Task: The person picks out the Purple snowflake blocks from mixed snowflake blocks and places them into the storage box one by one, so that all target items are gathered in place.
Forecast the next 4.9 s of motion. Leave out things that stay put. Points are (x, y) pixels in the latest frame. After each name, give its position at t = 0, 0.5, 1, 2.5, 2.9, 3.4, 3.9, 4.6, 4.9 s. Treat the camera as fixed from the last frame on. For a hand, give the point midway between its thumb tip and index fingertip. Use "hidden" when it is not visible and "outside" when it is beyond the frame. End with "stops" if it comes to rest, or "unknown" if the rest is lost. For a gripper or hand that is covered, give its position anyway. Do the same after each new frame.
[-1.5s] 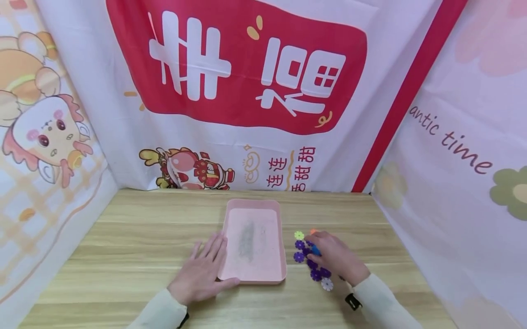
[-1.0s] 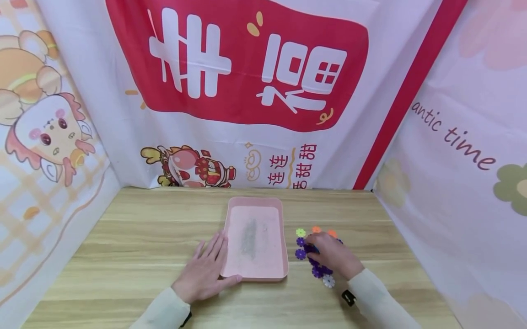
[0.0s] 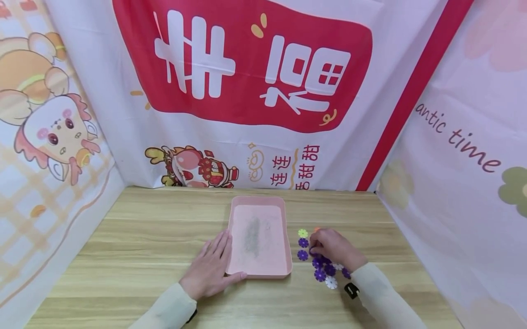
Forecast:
purple snowflake block: (308, 245) (304, 241) (273, 240) (240, 260) stops
right hand: (307, 249) (297, 237) (268, 237) (236, 252) (246, 245) (276, 237) (298, 240) stops

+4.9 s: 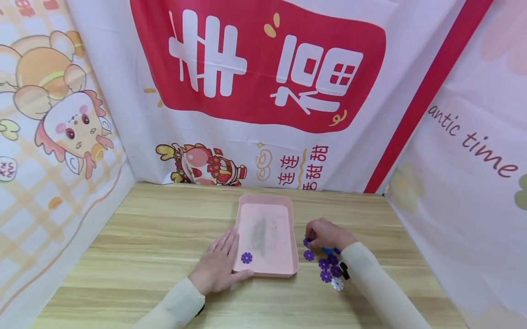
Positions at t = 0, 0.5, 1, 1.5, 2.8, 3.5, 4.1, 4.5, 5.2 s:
purple snowflake block: (307, 242) (308, 242) (309, 243) (309, 239) (253, 235) (248, 241) stops
right hand: (303, 242) (304, 242) (306, 241) (306, 234) (250, 230) (243, 236) (268, 229) (289, 233) (304, 255)

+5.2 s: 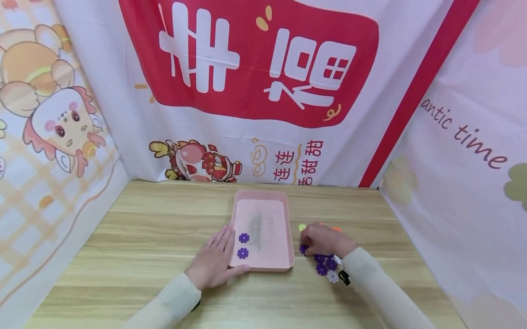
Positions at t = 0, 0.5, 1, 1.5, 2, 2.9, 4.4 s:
purple snowflake block: (304, 249) (304, 249) (306, 249) (302, 230) (284, 220) (246, 224) (245, 226)
right hand: (299, 250) (300, 249) (302, 244) (299, 227) (279, 216) (241, 218) (261, 216)

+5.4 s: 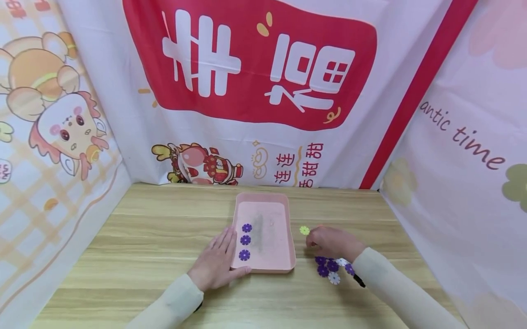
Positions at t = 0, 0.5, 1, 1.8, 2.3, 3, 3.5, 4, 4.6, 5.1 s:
purple snowflake block: (320, 260) (320, 260) (319, 257) (319, 258) (318, 243) (295, 219) (257, 211) (248, 213) (249, 217) (249, 218)
right hand: (308, 252) (314, 262) (313, 261) (313, 253) (311, 237) (290, 215) (256, 208) (249, 209) (248, 215) (253, 212)

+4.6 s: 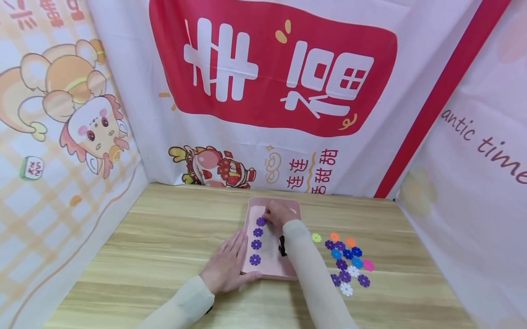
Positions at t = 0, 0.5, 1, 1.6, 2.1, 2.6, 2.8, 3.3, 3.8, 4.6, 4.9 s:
purple snowflake block: (335, 279) (335, 279) (335, 279) (335, 279) (335, 279) (335, 279) (334, 278) (335, 279) (334, 267) (306, 224) (291, 218)
right hand: (260, 219) (265, 216) (292, 214) (323, 247) (329, 275) (329, 281) (328, 280) (330, 278) (330, 266) (302, 223) (287, 217)

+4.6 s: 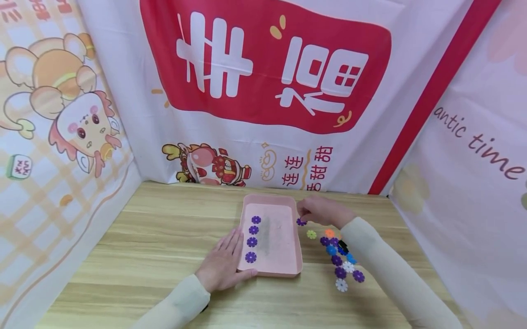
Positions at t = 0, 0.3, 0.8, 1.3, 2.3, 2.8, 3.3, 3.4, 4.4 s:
purple snowflake block: (301, 221) (286, 215) (266, 210) (261, 208) (258, 211) stops
right hand: (297, 220) (282, 215) (260, 208) (257, 205) (267, 204) (296, 215) (323, 239) (323, 240) (319, 243)

